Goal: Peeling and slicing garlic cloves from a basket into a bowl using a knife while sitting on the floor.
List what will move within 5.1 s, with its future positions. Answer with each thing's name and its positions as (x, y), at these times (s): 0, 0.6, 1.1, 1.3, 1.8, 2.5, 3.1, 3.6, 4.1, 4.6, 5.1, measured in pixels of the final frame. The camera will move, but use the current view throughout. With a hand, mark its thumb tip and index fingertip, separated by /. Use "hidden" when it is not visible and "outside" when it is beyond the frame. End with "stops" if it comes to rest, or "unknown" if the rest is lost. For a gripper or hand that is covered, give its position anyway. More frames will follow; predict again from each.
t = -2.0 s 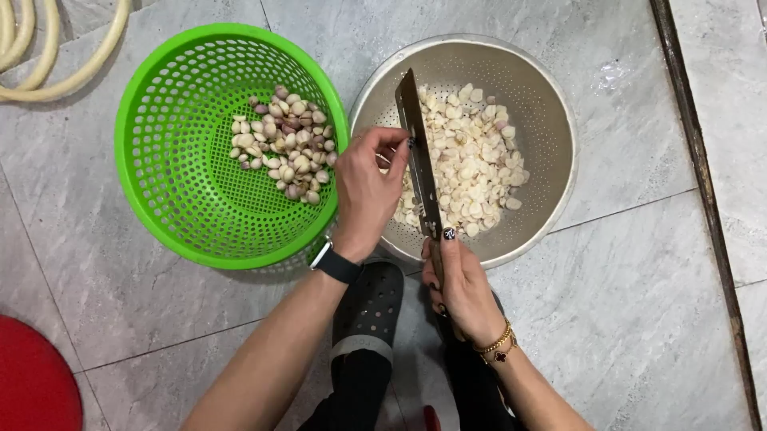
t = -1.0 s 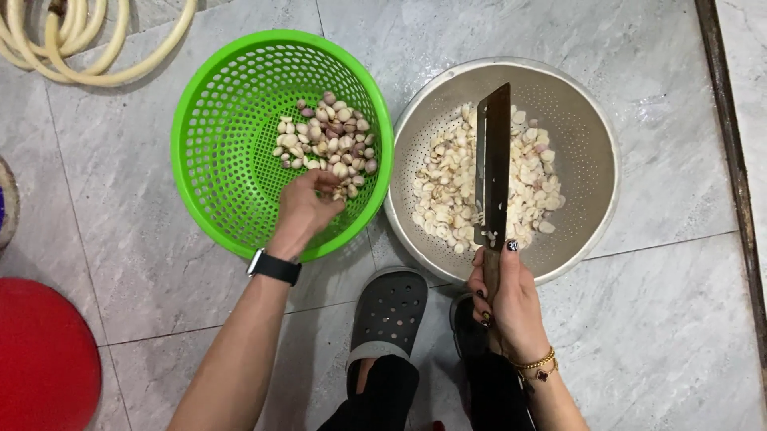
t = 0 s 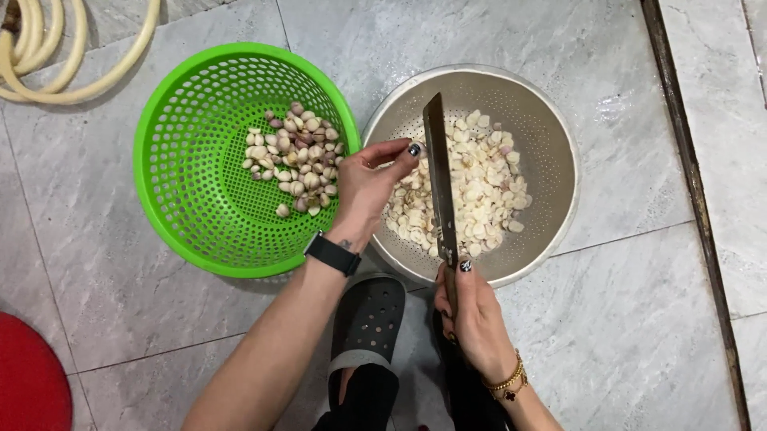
large dark-bladed knife: (441, 189) (452, 166) (451, 156) (449, 179) (445, 165) (448, 175) (453, 184) (449, 184) (446, 159) (445, 158) (438, 151)
white garlic clove: (418, 148) (445, 181) (455, 201) (437, 177) (441, 187) (443, 190) (444, 183) (439, 178) (444, 185) (441, 180) (436, 179)
left hand: (416, 162)/(409, 146) (432, 189)/(431, 178) (445, 207)/(444, 196) (427, 187)/(426, 177) (433, 192)/(430, 185) (433, 196)/(430, 188) (434, 190)/(431, 181) (433, 184)/(429, 176) (439, 191)/(432, 183) (435, 189)/(434, 177) (429, 184)/(425, 175)
right hand: (465, 263)/(435, 285) (476, 232)/(444, 256) (475, 219)/(446, 245) (477, 247)/(446, 277) (472, 229)/(442, 256) (473, 235)/(441, 263) (474, 248)/(446, 275) (473, 249)/(444, 277) (469, 221)/(442, 247) (468, 220)/(439, 250) (460, 219)/(435, 249)

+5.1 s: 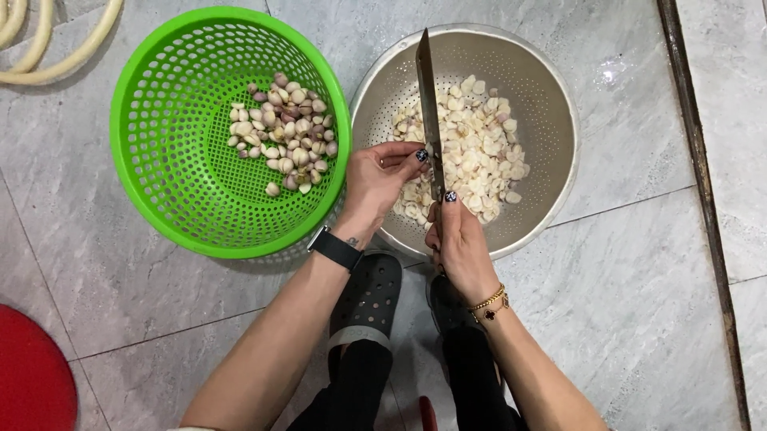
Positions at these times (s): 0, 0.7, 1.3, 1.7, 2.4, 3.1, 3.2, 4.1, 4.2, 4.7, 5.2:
large dark-bladed knife: (430, 122) (434, 146) (432, 128) (435, 143) (448, 125) (457, 133) (456, 133) (448, 148) (450, 146) (448, 140) (454, 123)
cream garlic clove: (273, 189) (273, 189) (273, 189) (273, 189) (273, 189) (264, 189) (255, 180) (432, 127) (436, 134) (433, 143) (459, 169)
left hand: (421, 158)/(417, 148) (416, 148)/(416, 137) (414, 157)/(419, 146) (418, 149)/(420, 142) (408, 154)/(412, 139) (275, 193)/(268, 186) (268, 181)/(264, 174) (427, 144)/(424, 124) (430, 141)/(423, 125) (425, 152)/(419, 138) (449, 178)/(449, 163)
right hand: (454, 194)/(428, 226) (460, 215)/(430, 245) (458, 200)/(425, 230) (458, 215)/(427, 243) (470, 194)/(438, 220) (484, 198)/(446, 226) (482, 200)/(447, 227) (468, 226)/(435, 250) (474, 218)/(437, 247) (474, 210)/(437, 240) (475, 190)/(444, 216)

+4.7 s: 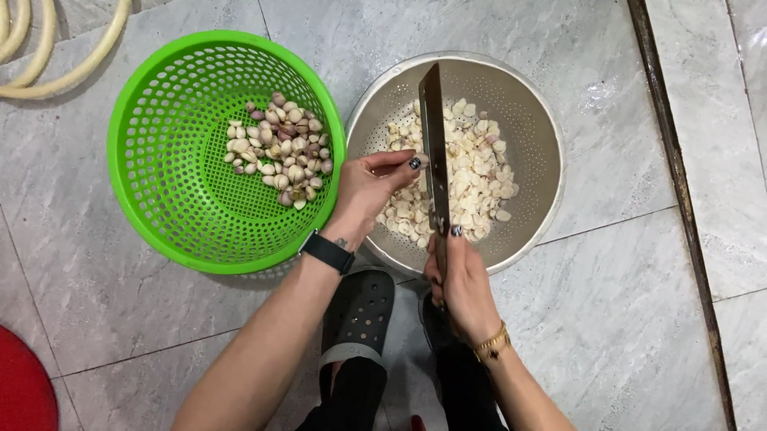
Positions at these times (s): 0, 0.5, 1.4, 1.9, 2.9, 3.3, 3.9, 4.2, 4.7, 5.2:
large dark-bladed knife: (435, 158) (440, 142) (445, 162) (439, 161) (435, 171) (441, 136) (446, 140) (437, 144) (437, 156) (429, 170)
cream garlic clove: (421, 160) (446, 186) (432, 161) (425, 154) (424, 151) (440, 174) (440, 167) (429, 171) (429, 161) (420, 154)
left hand: (414, 169)/(408, 156) (437, 194)/(437, 180) (420, 166)/(419, 156) (415, 160)/(412, 148) (415, 156)/(413, 145) (431, 180)/(430, 170) (432, 173)/(429, 163) (423, 178)/(421, 169) (420, 172)/(418, 163) (412, 163)/(411, 155)
right hand: (461, 226)/(426, 254) (462, 205)/(433, 231) (466, 234)/(432, 261) (465, 231)/(431, 259) (457, 237)/(427, 265) (463, 202)/(432, 228) (467, 210)/(437, 237) (459, 213)/(427, 241) (458, 222)/(428, 250) (456, 236)/(427, 266)

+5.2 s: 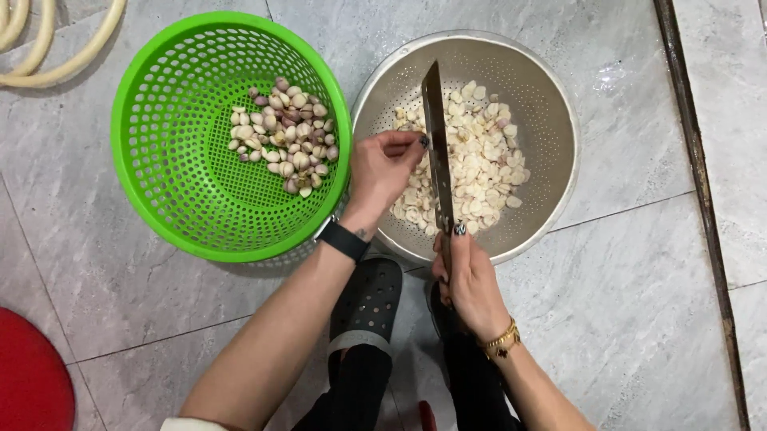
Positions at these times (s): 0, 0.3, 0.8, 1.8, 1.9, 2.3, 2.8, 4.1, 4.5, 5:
large dark-bladed knife: (437, 156) (446, 143) (443, 132) (439, 139) (436, 135) (439, 140) (439, 140) (444, 133) (453, 141) (456, 151)
cream garlic clove: (428, 139) (438, 145) (434, 149) (434, 147) (431, 151) (408, 142) (431, 159) hidden hidden hidden
left hand: (420, 148)/(419, 140) (429, 152)/(428, 143) (426, 157)/(425, 149) (426, 155)/(425, 149) (423, 160)/(424, 154) (400, 152)/(402, 142) (423, 167)/(422, 161) (408, 163)/(405, 148) (281, 190)/(278, 186) (307, 192)/(302, 173)
right hand: (465, 225)/(434, 255) (466, 214)/(437, 242) (467, 208)/(436, 235) (464, 211)/(432, 238) (460, 207)/(430, 236) (468, 208)/(432, 234) (466, 213)/(431, 240) (471, 199)/(439, 228) (494, 194)/(472, 230) (496, 213)/(472, 238)

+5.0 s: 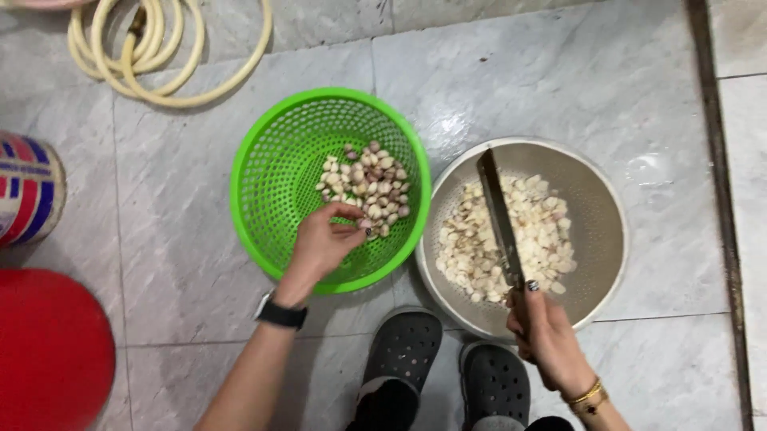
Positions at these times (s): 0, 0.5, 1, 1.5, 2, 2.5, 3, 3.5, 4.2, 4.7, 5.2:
large dark-bladed knife: (501, 225) (515, 220) (493, 243) (496, 216) (490, 227) (484, 242) (483, 246) (488, 218) (483, 231) (483, 245) (490, 213)
purplish garlic clove: (364, 224) (497, 209) (482, 212) (495, 244) (481, 232) (474, 225) (470, 226) (482, 235) (473, 226) (472, 220) (493, 244)
left hand: (362, 236)/(361, 219) (492, 224)/(494, 199) (477, 221)/(474, 206) (488, 250)/(485, 232) (473, 236)/(472, 222) (468, 234)/(467, 220) (465, 229)/(460, 218) (473, 243)/(474, 231) (466, 235)/(465, 222) (457, 226)/(464, 216) (479, 247)/(484, 236)
right hand: (533, 287)/(506, 308) (534, 294)/(489, 305) (510, 315)/(476, 332) (515, 276)/(484, 299) (510, 293)/(479, 317) (500, 310)/(474, 330) (506, 311)/(474, 340) (508, 280)/(475, 303) (498, 298)/(470, 318) (500, 311)/(471, 332) (508, 273)/(479, 293)

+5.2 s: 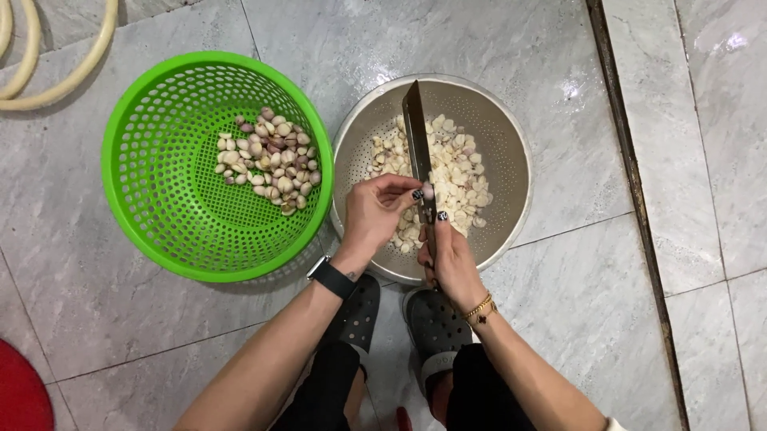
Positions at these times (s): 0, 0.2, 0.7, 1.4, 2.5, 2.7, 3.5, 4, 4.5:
large dark-bladed knife: (419, 158) (421, 178) (417, 159) (424, 161) (421, 193) (421, 191) (429, 180) (421, 184) (421, 160)
purplish garlic clove: (427, 190) (412, 175) (427, 192) (429, 186) (408, 165) (411, 171) (423, 185) (409, 172) (429, 192)
left hand: (414, 195)/(417, 183) (401, 180)/(401, 169) (416, 198)/(417, 186) (414, 198)/(419, 185) (400, 176)/(400, 165) (405, 175)/(403, 166) (412, 191)/(413, 181) (401, 179)/(403, 170) (419, 196)/(422, 187)
right hand: (445, 217)/(421, 242) (451, 240)/(422, 266) (444, 217)/(420, 241) (442, 223)/(420, 247) (446, 256)/(423, 277) (455, 249)/(428, 277) (454, 242)/(429, 269) (450, 245)/(424, 274) (447, 218)/(425, 245)

